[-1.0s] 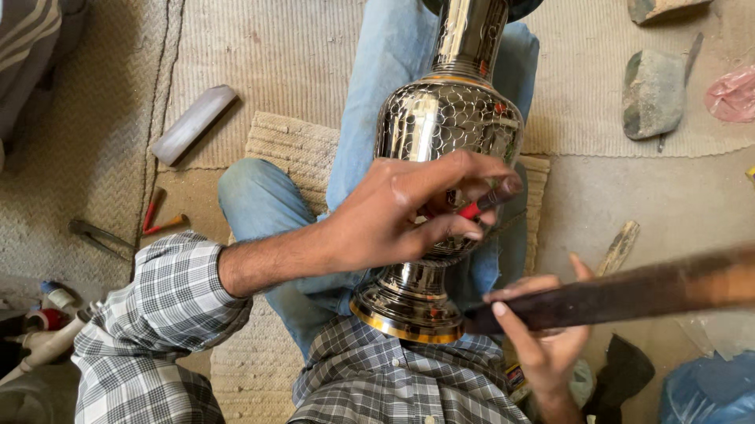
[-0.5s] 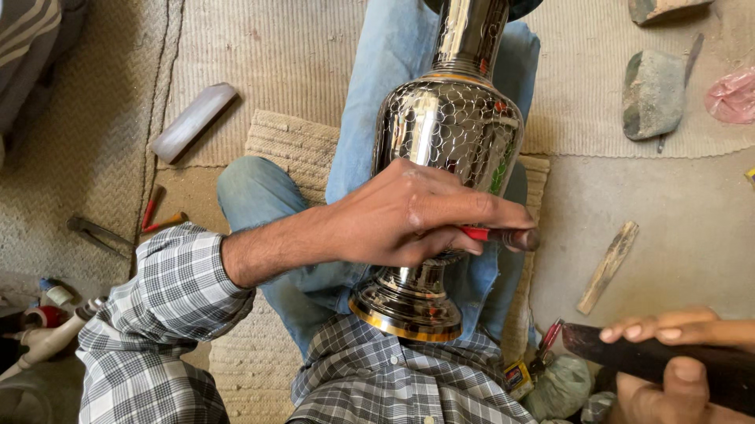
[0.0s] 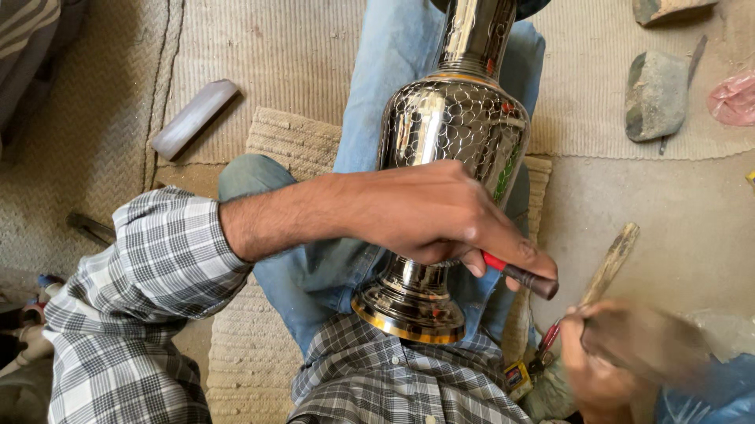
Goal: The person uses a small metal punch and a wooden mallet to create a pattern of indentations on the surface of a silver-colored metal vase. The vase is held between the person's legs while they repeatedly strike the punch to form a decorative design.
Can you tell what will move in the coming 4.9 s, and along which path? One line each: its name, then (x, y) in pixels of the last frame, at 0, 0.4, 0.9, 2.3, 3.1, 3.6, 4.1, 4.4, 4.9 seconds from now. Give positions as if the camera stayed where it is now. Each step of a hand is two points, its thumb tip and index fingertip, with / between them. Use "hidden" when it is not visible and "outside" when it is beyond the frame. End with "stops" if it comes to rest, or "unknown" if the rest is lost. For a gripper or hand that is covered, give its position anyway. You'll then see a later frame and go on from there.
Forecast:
small metal punch with red band: (514, 272) (515, 273) (517, 290) (463, 213) (412, 159) (447, 174) (447, 187) (472, 191) (499, 203)
dark wooden mallet stick: (646, 344) (590, 320) (668, 378) (615, 206) (632, 321) (640, 194) (730, 190) (600, 162) (585, 208)
silver patterned metal vase: (453, 144) (453, 145) (451, 144) (449, 152) (450, 157) (449, 164) (447, 163) (448, 157) (445, 154)
left hand: (480, 268)/(559, 272) (486, 276)/(560, 282) (481, 279)/(566, 307) (462, 228)/(468, 193) (426, 186)/(425, 148) (460, 202)/(449, 139) (453, 208)/(448, 155) (463, 220)/(477, 159) (473, 223)/(523, 167)
right hand: (578, 319)/(613, 304) (558, 315)/(569, 315) (588, 323)/(618, 324) (650, 263)/(675, 224) (514, 286)/(572, 263) (552, 294)/(621, 217) (629, 237)/(646, 216) (638, 244)/(633, 152) (617, 267)/(634, 184)

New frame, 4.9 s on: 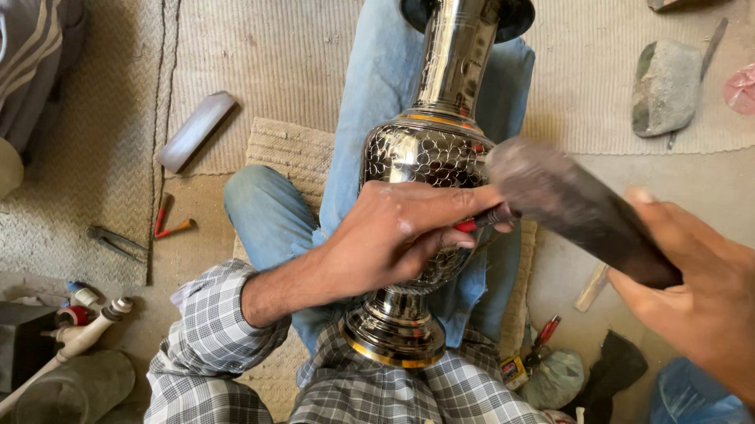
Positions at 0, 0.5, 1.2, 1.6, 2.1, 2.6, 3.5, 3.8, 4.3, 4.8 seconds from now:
small metal punch with red band: (481, 220) (484, 227) (467, 201) (464, 211) (475, 220) (478, 240) (507, 237) (510, 281) (507, 267) (477, 218)
dark wooden mallet stick: (578, 212) (668, 173) (585, 172) (601, 172) (700, 159) (601, 228) (616, 321) (659, 370) (596, 295) (694, 174)
left hand: (459, 236)/(502, 189) (452, 240)/(503, 198) (447, 220)/(467, 171) (450, 228)/(469, 182) (451, 234)/(481, 206) (457, 246)/(500, 212) (490, 253)/(549, 230) (474, 280)/(553, 293) (458, 257)/(546, 258) (448, 237)/(487, 184)
right hand: (608, 270)/(626, 191) (610, 267)/(636, 198) (643, 236)/(645, 154) (659, 234)/(651, 179) (654, 253)/(657, 212) (642, 274)/(684, 227) (492, 295)/(581, 268) (586, 344)/(618, 338) (584, 308)/(610, 298) (626, 265)/(638, 220)

